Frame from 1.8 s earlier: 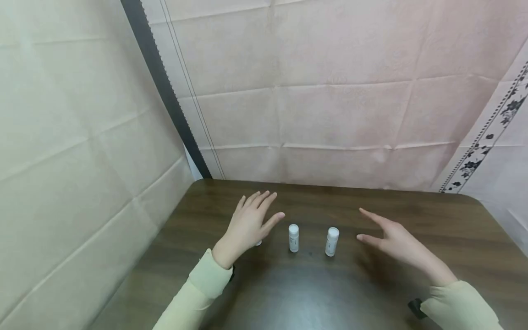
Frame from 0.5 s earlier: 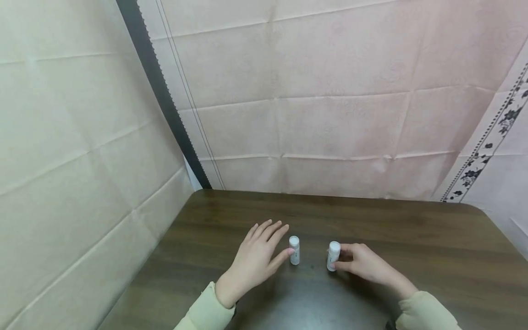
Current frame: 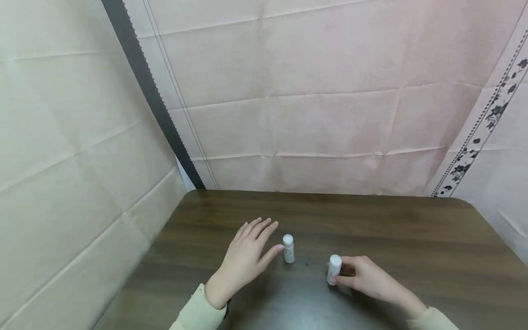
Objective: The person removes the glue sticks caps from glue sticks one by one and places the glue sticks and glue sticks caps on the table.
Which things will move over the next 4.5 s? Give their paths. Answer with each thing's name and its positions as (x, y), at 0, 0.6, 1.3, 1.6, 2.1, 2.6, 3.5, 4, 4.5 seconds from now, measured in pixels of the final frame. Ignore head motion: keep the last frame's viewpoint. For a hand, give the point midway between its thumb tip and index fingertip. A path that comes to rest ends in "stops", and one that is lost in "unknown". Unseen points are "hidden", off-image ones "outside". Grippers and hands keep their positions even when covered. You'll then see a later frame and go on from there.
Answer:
white glue stick: (333, 272) (340, 290) (333, 296) (332, 298) (331, 301) (329, 302) (330, 284) (331, 288) (328, 292)
clear glue stick cap: (336, 261) (343, 279) (335, 285) (334, 287) (333, 289) (332, 291) (320, 273) hidden hidden
right hand: (328, 278) (335, 298) (328, 304) (326, 304) (324, 303) (323, 305) (326, 293) (324, 294) (319, 295)

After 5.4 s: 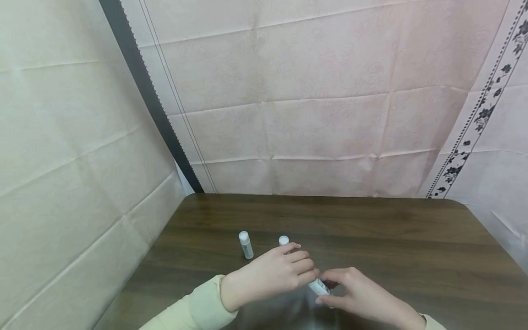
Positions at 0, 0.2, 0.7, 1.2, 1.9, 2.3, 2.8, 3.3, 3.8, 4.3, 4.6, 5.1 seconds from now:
white glue stick: (320, 290) (321, 290) (318, 290) (319, 292) (321, 294) (332, 302) (320, 292) (319, 290) (320, 291) (320, 292) (322, 290) (330, 288)
clear glue stick cap: hidden hidden hidden hidden hidden hidden hidden hidden hidden hidden (263, 251) (220, 244)
left hand: (306, 270) (308, 271) (302, 272) (307, 273) (305, 277) (319, 285) (307, 274) (303, 264) (305, 266) (292, 262) (263, 252) (223, 245)
right hand: (314, 297) (314, 295) (312, 297) (313, 298) (315, 302) (325, 309) (314, 298) (315, 300) (315, 300) (316, 302) (319, 302) (326, 299)

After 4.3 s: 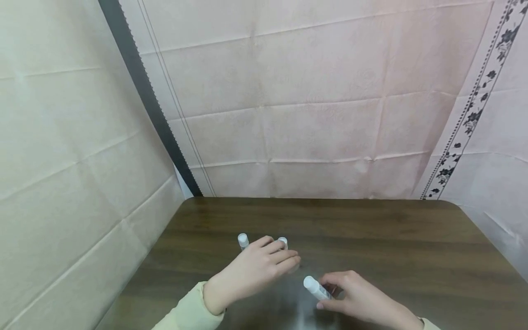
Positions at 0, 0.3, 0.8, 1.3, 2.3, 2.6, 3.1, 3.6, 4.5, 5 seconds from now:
white glue stick: (318, 291) (321, 289) (329, 286) (327, 286) (327, 285) (326, 285) (346, 275) (389, 263) (423, 275) (425, 281)
clear glue stick cap: hidden (263, 252) (221, 245) (215, 260) (213, 287) stops
left hand: (291, 262) (263, 252) (223, 247) (215, 263) (212, 292) stops
right hand: (315, 301) (318, 300) (324, 298) (323, 298) (323, 296) (323, 295) (343, 285) (386, 271) (419, 281) (420, 284)

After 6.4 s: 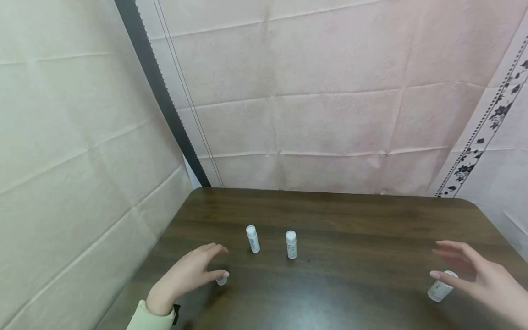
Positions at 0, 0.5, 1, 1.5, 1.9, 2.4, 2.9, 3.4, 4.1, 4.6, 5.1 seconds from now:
white glue stick: (291, 247) (291, 247) (291, 247) (291, 247) (292, 247) (292, 253) (301, 230) (317, 226) (324, 256) (321, 261) (318, 265)
clear glue stick cap: (291, 236) (291, 236) (291, 236) (291, 236) (291, 236) (292, 242) (303, 218) (320, 214) (326, 242) (322, 247) (318, 251)
left hand: (226, 264) (242, 267) (245, 268) (249, 271) (251, 273) (252, 274) (253, 274) (251, 272) (250, 258) (273, 235) (295, 227)
right hand: (433, 260) (394, 240) (340, 228) (299, 237) (287, 248) (287, 254) (295, 231) (311, 227) (318, 259) (314, 263) (312, 268)

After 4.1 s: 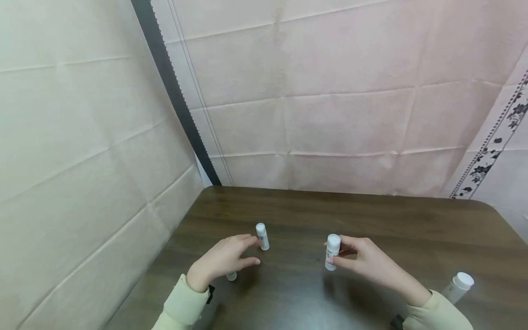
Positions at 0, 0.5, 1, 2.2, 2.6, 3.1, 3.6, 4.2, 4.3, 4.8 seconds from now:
white glue stick: (332, 254) (328, 259) (325, 263) (326, 282) (326, 282) (326, 280) (324, 277) (328, 283) (328, 283) (326, 279)
clear glue stick cap: (333, 240) (329, 245) (325, 249) hidden hidden hidden hidden hidden hidden hidden
left hand: (258, 255) (281, 233) (303, 225) (322, 255) (320, 255) (318, 259) (314, 264) (320, 257) stops
right hand: (325, 257) (322, 261) (319, 266) (321, 272) (321, 275) (319, 276) stops

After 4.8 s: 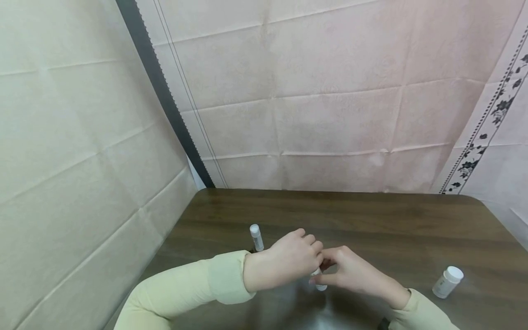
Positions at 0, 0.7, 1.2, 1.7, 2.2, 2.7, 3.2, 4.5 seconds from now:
white glue stick: (318, 278) (319, 278) (316, 274) (323, 272) (347, 264) (353, 263) (355, 259) (356, 257)
clear glue stick cap: hidden hidden hidden (299, 221) (228, 203) (230, 215) (245, 242) (238, 261)
left hand: (310, 258) (310, 254) (310, 231) (296, 222) (230, 206) (230, 216) (245, 245) (237, 264)
right hand: (309, 277) (309, 277) (311, 278) (316, 276) (341, 268) (348, 267) (350, 262) (351, 261)

